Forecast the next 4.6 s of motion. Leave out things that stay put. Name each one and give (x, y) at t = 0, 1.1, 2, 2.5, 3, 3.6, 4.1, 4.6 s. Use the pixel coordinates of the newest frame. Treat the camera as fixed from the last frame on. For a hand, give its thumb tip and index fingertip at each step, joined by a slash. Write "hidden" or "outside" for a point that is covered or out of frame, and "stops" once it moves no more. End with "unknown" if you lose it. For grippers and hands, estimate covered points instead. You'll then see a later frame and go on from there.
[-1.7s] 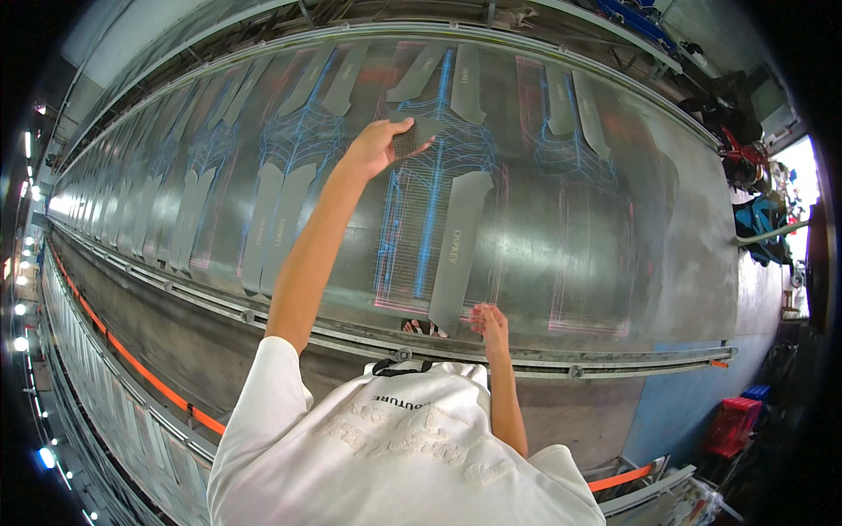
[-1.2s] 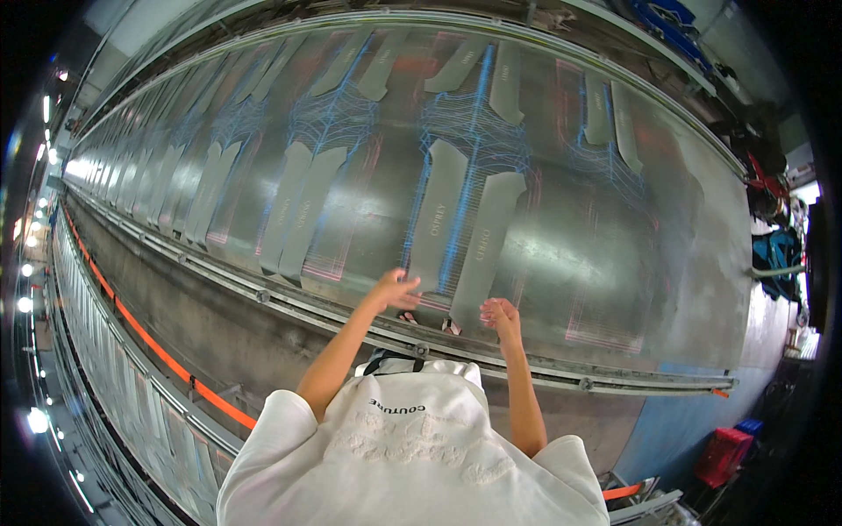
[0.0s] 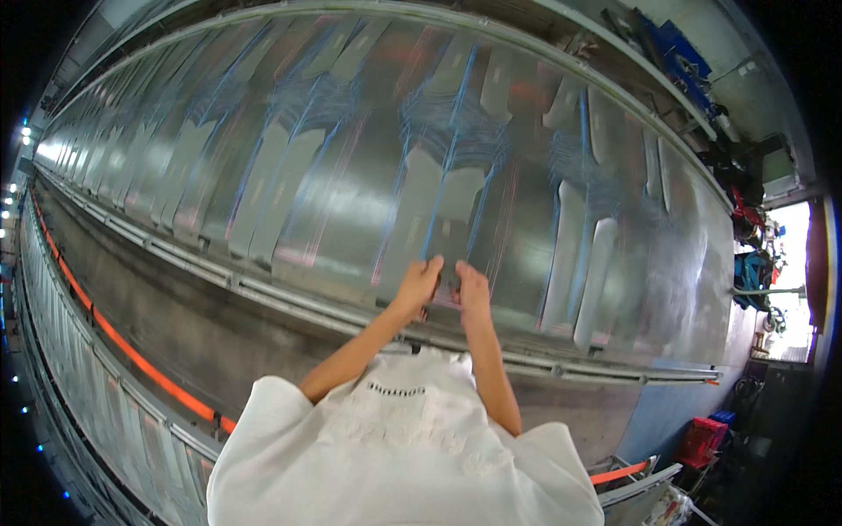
grey Osprey fabric strip: (416, 221) (416, 221) (416, 221) (419, 216) (421, 180) (409, 241) (424, 129) (420, 200)
grey Osprey fabric strip: (454, 229) (491, 176) (456, 222) stops
left hand: (439, 262)/(434, 286) (456, 248)/(449, 269) (384, 288)/(377, 297) (397, 253)/(396, 270) (399, 180)/(397, 205) (392, 173)/(403, 179) (406, 159)/(406, 166) (343, 273)/(341, 283)
right hand: (461, 266)/(454, 276) (483, 247)/(478, 266) (442, 305)/(453, 309) (413, 254)/(408, 268) (436, 177)/(421, 215) (424, 188)/(416, 200) (436, 159)/(432, 176) (381, 287)/(385, 304)

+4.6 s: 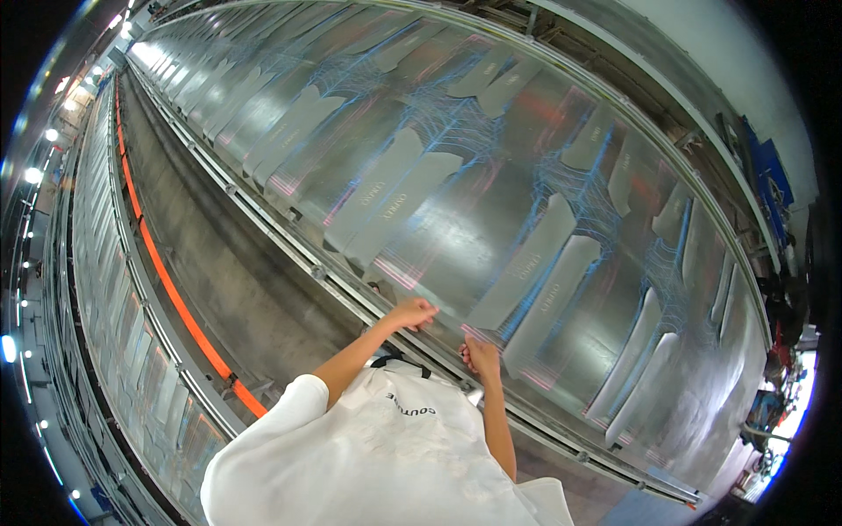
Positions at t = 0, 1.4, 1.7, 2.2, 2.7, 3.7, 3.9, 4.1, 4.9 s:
grey Osprey fabric strip: (374, 189) (374, 189) (374, 189) (374, 189) (377, 186) (389, 174) (389, 181) stops
grey Osprey fabric strip: (401, 205) (398, 181) (403, 168) (418, 201) stops
left hand: (436, 306)/(429, 314) (359, 201)/(342, 220) (350, 195)/(332, 214) (362, 255)/(347, 265) (342, 234)/(335, 248) (341, 210)/(331, 225) (333, 237)/(321, 252) (309, 219)/(302, 235) (268, 174)/(261, 181)
right hand: (469, 332)/(465, 349) (374, 206)/(365, 219) (368, 200)/(359, 225) (375, 266)/(381, 286) (348, 236)/(335, 254) (354, 216)/(344, 238) (336, 236)/(330, 257) (316, 233)/(313, 251) (267, 170)/(257, 184)

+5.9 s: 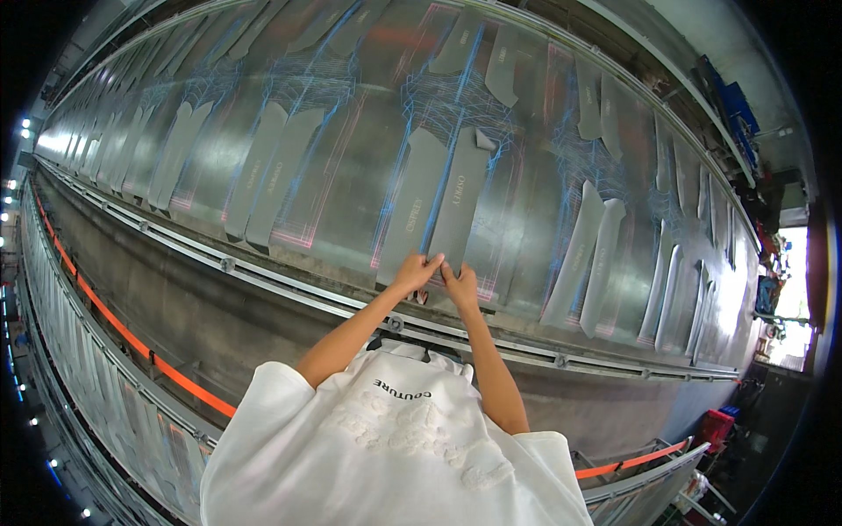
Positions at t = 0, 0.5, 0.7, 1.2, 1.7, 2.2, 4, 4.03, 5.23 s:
grey Osprey fabric strip: (413, 208) (413, 208) (414, 212) (417, 197) (431, 161) (411, 184) stops
grey Osprey fabric strip: (254, 171) (254, 171) (254, 171) (254, 171) (254, 171) (254, 171) (254, 171) (254, 171) (240, 146)
grey Osprey fabric strip: (282, 178) (282, 178) (282, 178) (282, 178) (282, 178) (282, 178) (290, 170) (296, 170) (297, 162)
left hand: (444, 256)/(430, 274) (389, 270)/(380, 280) (390, 273)/(380, 286) (405, 238)/(399, 257) (399, 226)/(384, 248) (302, 255)/(302, 267) (262, 212)/(250, 232) (265, 220)/(252, 239) (204, 176)/(201, 195)
right hand: (446, 263)/(449, 269) (405, 295)/(413, 302) (401, 282)/(403, 298) (420, 241)/(424, 260) (415, 232)/(411, 257) (360, 282)/(361, 294) (278, 221)/(281, 241) (279, 227)/(284, 248) (216, 174)/(211, 192)

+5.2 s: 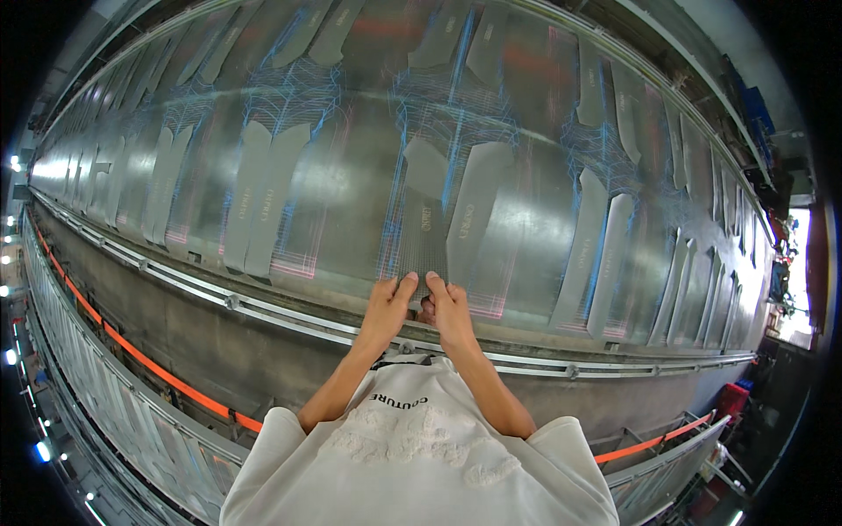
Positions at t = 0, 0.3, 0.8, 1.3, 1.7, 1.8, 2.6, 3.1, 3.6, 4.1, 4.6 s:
grey Osprey fabric strip: (422, 217) (425, 176) (422, 205) stops
grey Osprey fabric strip: (246, 195) (246, 195) (246, 195) (246, 195) (246, 195) (246, 195) (246, 195) (246, 195) (246, 195) (239, 189) (226, 159)
grey Osprey fabric strip: (274, 200) (274, 200) (274, 200) (274, 200) (275, 200) (273, 202) (224, 132) (279, 196) stops
left hand: (414, 277)/(408, 301) (409, 266)/(395, 293) (383, 300)/(369, 310) (250, 263)/(255, 268) (272, 257)/(272, 269) (271, 255)/(271, 268) (197, 201)/(202, 221) (262, 262)/(268, 272) (238, 260)/(239, 269) (210, 228)/(214, 242) (179, 189)/(183, 207)
right hand: (433, 275)/(439, 303) (422, 275)/(415, 310) (395, 313)/(396, 331) (307, 282)/(311, 291) (273, 262)/(276, 277) (274, 256)/(276, 270) (214, 203)/(215, 222) (276, 271)/(279, 278) (250, 268)/(268, 271) (227, 224)/(227, 238) (197, 183)/(200, 213)

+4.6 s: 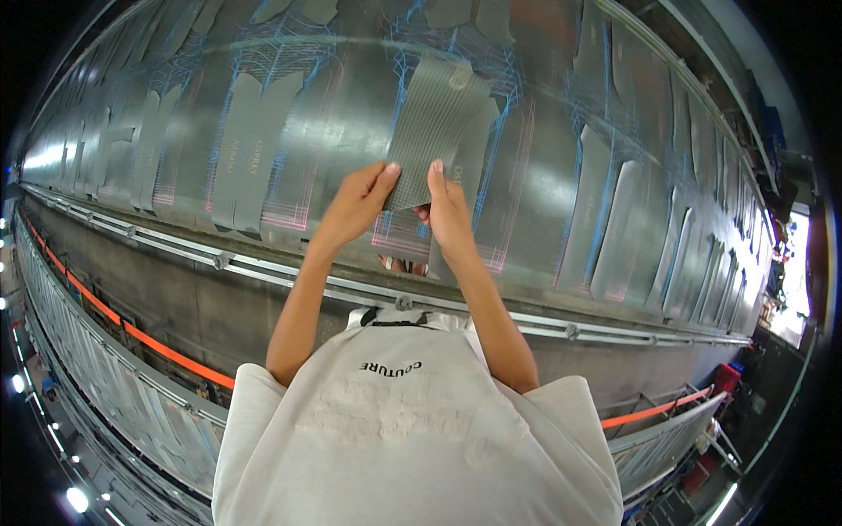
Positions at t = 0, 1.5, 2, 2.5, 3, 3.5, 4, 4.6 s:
grey Osprey fabric strip: (428, 131) (417, 151) stops
grey Osprey fabric strip: (264, 153) (264, 153) (264, 153) (264, 152) (237, 143) (197, 121) (242, 142) (242, 142)
left hand: (395, 167)/(387, 192) (385, 225)/(378, 237) (248, 236)/(255, 238) (262, 217)/(261, 229) (225, 183)/(223, 199) (177, 182)/(179, 208) (233, 216)/(234, 227) (220, 202)/(219, 214)
right hand: (435, 164)/(423, 205) (447, 273)/(447, 270) (359, 258)/(366, 257) (264, 213)/(269, 230) (244, 176)/(241, 191) (191, 171)/(195, 206) (265, 223)/(297, 223) (227, 192)/(227, 211)

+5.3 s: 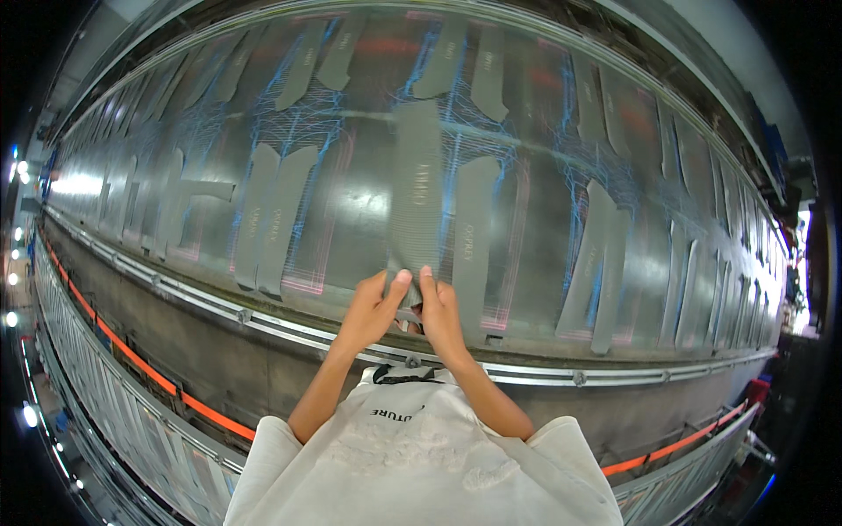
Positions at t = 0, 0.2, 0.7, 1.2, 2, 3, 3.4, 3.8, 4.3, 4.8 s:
grey Osprey fabric strip: (417, 191) (435, 215) (426, 232) (426, 232) (426, 232) (426, 232) hidden hidden hidden hidden
grey Osprey fabric strip: (282, 220) (282, 220) (282, 220) (285, 215) (235, 207) (206, 268) (237, 107) (292, 173) (283, 206) (283, 206)
left hand: (405, 275)/(401, 293) (394, 288)/(390, 301) (317, 308)/(321, 312) (270, 281)/(272, 290) (222, 240)/(216, 256) (184, 265)/(194, 284) (187, 122)/(211, 137) (279, 229)/(286, 245) (246, 266)/(248, 279) (264, 255)/(265, 275)
right hand: (429, 269)/(419, 306) (423, 278)/(416, 301) (387, 314)/(384, 329) (280, 280)/(285, 291) (238, 242)/(234, 257) (207, 275)/(211, 272) (233, 112)/(240, 109) (309, 240)/(312, 241) (288, 285)/(294, 294) (275, 267)/(271, 273)

